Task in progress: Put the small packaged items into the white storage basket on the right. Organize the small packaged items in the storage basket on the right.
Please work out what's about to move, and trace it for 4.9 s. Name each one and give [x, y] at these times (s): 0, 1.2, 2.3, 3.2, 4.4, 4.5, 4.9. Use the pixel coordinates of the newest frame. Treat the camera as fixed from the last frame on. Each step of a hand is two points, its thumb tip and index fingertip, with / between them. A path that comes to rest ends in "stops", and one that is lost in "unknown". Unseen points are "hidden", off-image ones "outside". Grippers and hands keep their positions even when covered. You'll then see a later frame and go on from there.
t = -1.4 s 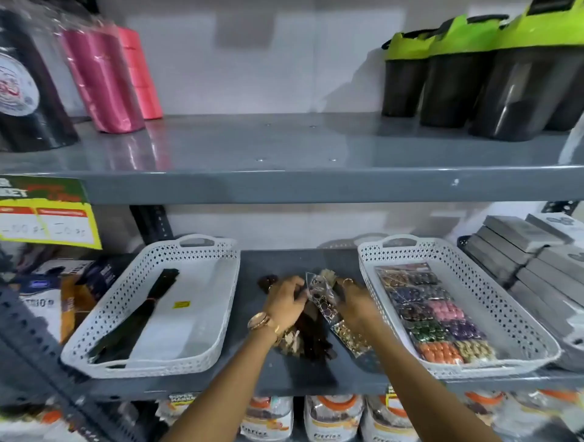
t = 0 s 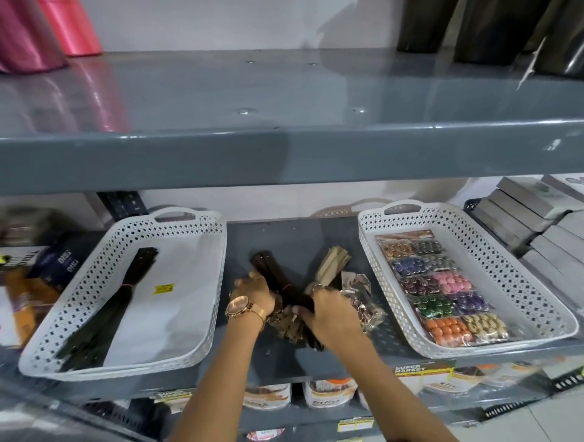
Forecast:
beige zipper bundle: [315, 287] [309, 292] [239, 290] [243, 302] stops
dark brown zipper bundle: [289, 296] [289, 289] [269, 292] stops
packet of blue buttons: [356, 293] [356, 293] [356, 293] [378, 249] outside stops
packet of dark metal-rimmed buttons: [365, 314] [365, 314] [365, 314] [362, 306] [461, 332] stops
left hand: [273, 294]/[250, 279] [265, 297]/[260, 299] [260, 293]/[261, 282] [349, 304]/[345, 290] [424, 279]/[426, 260] [378, 278]/[371, 263] [355, 317]/[337, 302]
right hand: [296, 306]/[312, 303] [283, 279]/[297, 278] [280, 285]/[288, 278] [367, 252]/[369, 247] [451, 279]/[437, 265] [414, 267]/[401, 254] [362, 276]/[336, 271]

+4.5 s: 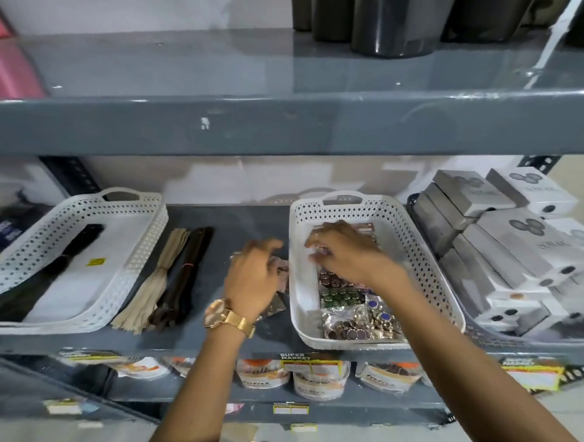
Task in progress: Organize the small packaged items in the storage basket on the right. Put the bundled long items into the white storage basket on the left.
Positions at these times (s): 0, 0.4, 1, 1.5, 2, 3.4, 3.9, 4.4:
beige zipper bundle: [155, 279] [155, 279] [155, 279] [155, 279] [155, 279] [60, 218] [82, 268] [80, 267]
dark brown zipper bundle: [184, 275] [184, 275] [184, 275] [184, 275] [184, 275] [87, 216] [111, 267] [112, 270]
packet of gold buttons: [272, 305] [266, 306] [297, 238] [344, 293] [336, 293] hidden hidden hidden
packet of pinkish buttons: [278, 273] [275, 276] [339, 220] [382, 284] [376, 290] hidden hidden hidden
left hand: [275, 265]/[275, 250] [261, 302]/[251, 287] [305, 241]/[304, 226] [344, 292]/[339, 278] [286, 236]/[283, 224] [63, 218]/[70, 199] [83, 269]/[93, 246] [78, 267]/[91, 248]
right hand: [306, 256]/[301, 243] [279, 264]/[258, 257] [357, 221]/[349, 210] [392, 281]/[388, 278] [321, 239]/[323, 237] [78, 210]/[78, 201] [91, 291]/[113, 268] [101, 286]/[111, 262]

